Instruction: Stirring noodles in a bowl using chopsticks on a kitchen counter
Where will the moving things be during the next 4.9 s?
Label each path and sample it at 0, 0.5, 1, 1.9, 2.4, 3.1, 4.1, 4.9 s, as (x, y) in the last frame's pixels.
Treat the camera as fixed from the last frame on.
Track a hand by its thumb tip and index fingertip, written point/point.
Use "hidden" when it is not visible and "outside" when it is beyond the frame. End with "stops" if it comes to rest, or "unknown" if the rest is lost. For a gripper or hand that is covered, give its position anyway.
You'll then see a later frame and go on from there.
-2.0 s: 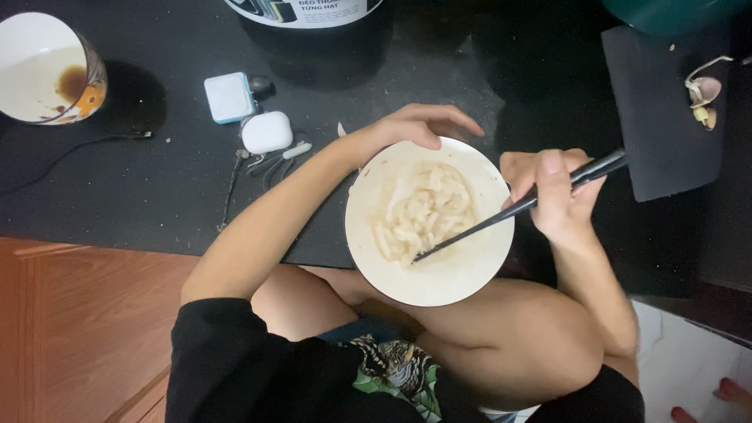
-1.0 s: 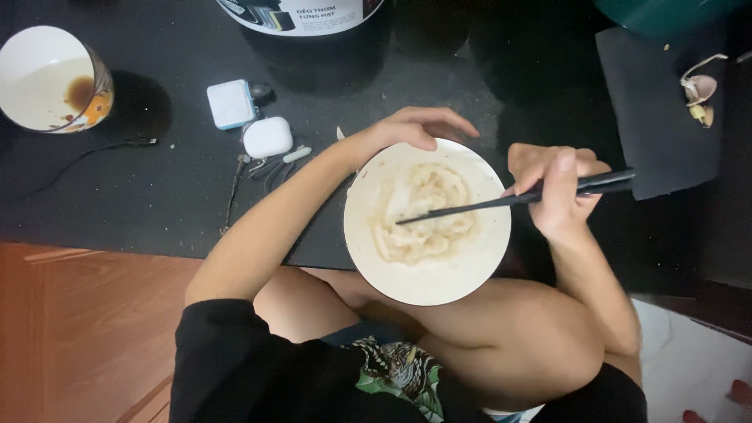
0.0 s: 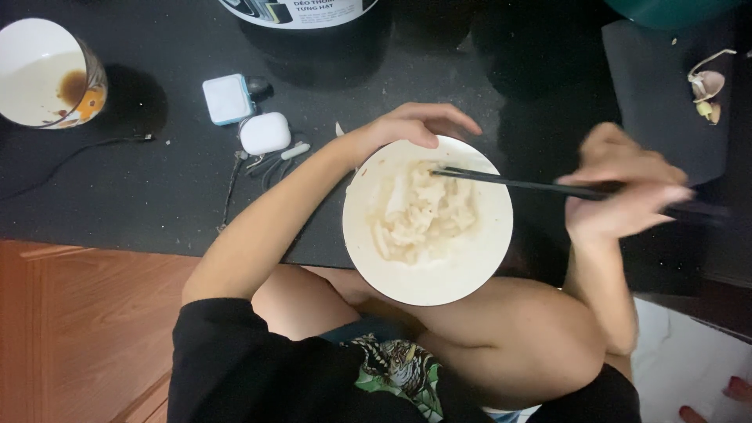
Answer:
pair of black chopsticks: (576, 192) (566, 212) (565, 204) (528, 201) (546, 198) (541, 211) (552, 203) (565, 204)
right hand: (680, 188)/(581, 185) (651, 176)/(565, 208) (644, 177)/(550, 197) (563, 158)/(526, 198) (587, 147)/(543, 191) (590, 166)/(538, 208) (626, 188)/(553, 196) (647, 147)/(580, 194)

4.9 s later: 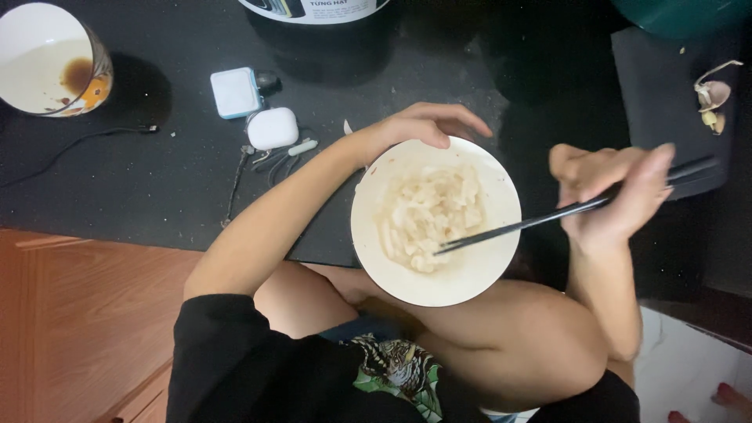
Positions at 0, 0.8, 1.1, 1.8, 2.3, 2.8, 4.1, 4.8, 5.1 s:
pair of black chopsticks: (576, 208) (580, 202) (545, 188) (545, 213) (560, 226) (576, 219) (580, 226) (526, 218) (518, 234)
right hand: (662, 153)/(591, 198) (672, 178)/(588, 183) (611, 155)/(549, 178) (596, 161)/(547, 205) (622, 178)/(567, 219) (696, 234)/(675, 176) (658, 212)/(572, 211) (557, 191)/(523, 218) (527, 203)/(504, 238)

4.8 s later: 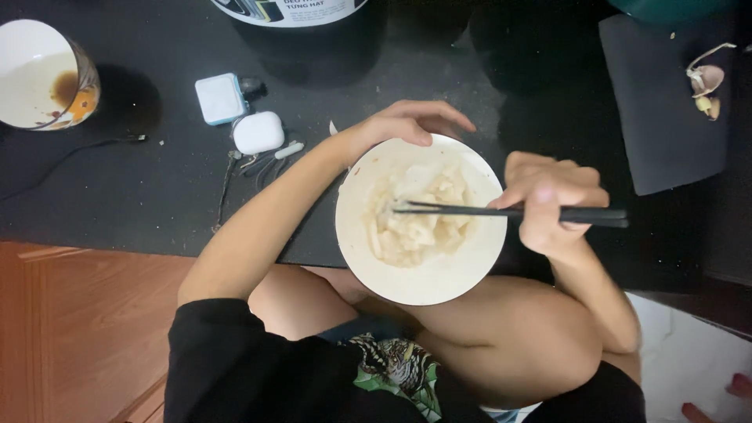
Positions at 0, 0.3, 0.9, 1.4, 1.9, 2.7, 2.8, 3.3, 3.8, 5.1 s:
pair of black chopsticks: (509, 213) (500, 229) (523, 216) (580, 205) (520, 202) (557, 220) (577, 213) (550, 206) (556, 220) (553, 207)
right hand: (537, 184)/(506, 212) (505, 198)/(487, 233) (550, 170)/(513, 212) (696, 209)/(595, 187) (556, 161)/(516, 195) (621, 173)/(583, 209) (680, 139)/(604, 194) (606, 174)/(545, 191) (608, 196)/(561, 211) (614, 150)/(574, 186)

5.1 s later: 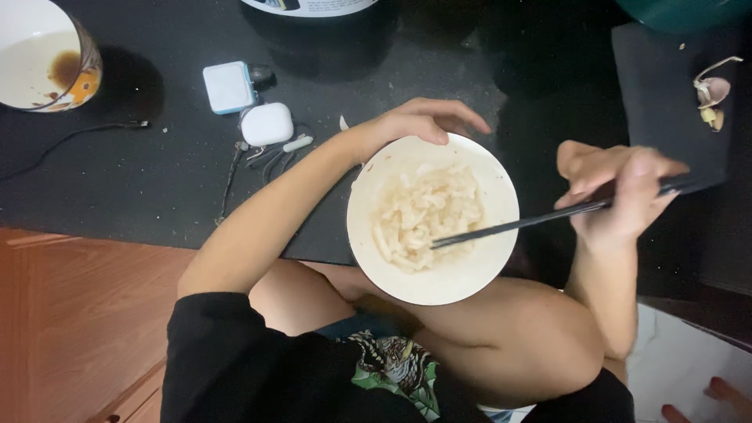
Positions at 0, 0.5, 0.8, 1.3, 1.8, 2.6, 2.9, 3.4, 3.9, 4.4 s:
pair of black chopsticks: (566, 211) (526, 217) (524, 212) (573, 196) (539, 176) (517, 224) (517, 229) (547, 204) (546, 184) (502, 223)
right hand: (633, 157)/(588, 191) (544, 186)/(507, 197) (550, 179)/(517, 177) (656, 167)/(704, 113) (597, 134)/(570, 128) (563, 179)/(528, 188) (559, 181)/(521, 190) (593, 166)/(558, 166) (617, 149)/(584, 151) (519, 189)/(498, 206)

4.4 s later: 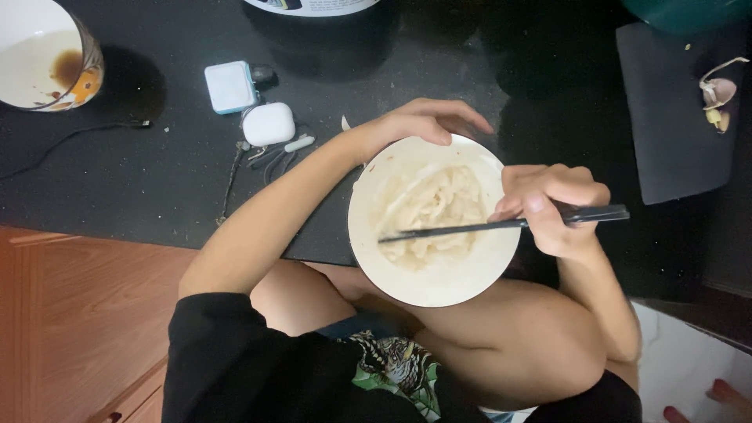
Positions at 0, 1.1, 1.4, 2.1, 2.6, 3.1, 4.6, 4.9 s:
pair of black chopsticks: (505, 224) (589, 195) (612, 197) (566, 214) (595, 217) (563, 208) (532, 208) (537, 211)
right hand: (523, 190)/(501, 207) (693, 169)/(642, 162) outside/(700, 183) (603, 173)/(571, 193) (681, 156)/(637, 173) (622, 169)/(578, 174) (576, 167)/(540, 186) (578, 165)/(545, 192)

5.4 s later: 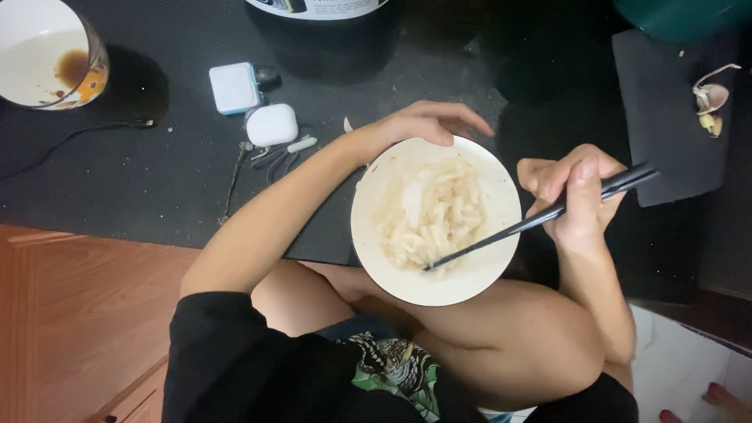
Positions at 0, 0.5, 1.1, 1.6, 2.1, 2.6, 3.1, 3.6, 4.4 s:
pair of black chopsticks: (541, 219) (542, 203) (559, 196) (585, 195) (598, 201) (516, 191) (506, 221) (574, 217) (573, 213)
right hand: (585, 162)/(552, 194) (586, 143)/(553, 174) (633, 149)/(589, 164) (688, 174)/(637, 160) (719, 197)/(673, 173) (546, 151)/(522, 170) (522, 190)/(511, 214) (675, 190)/(592, 202) (645, 192)/(583, 192)

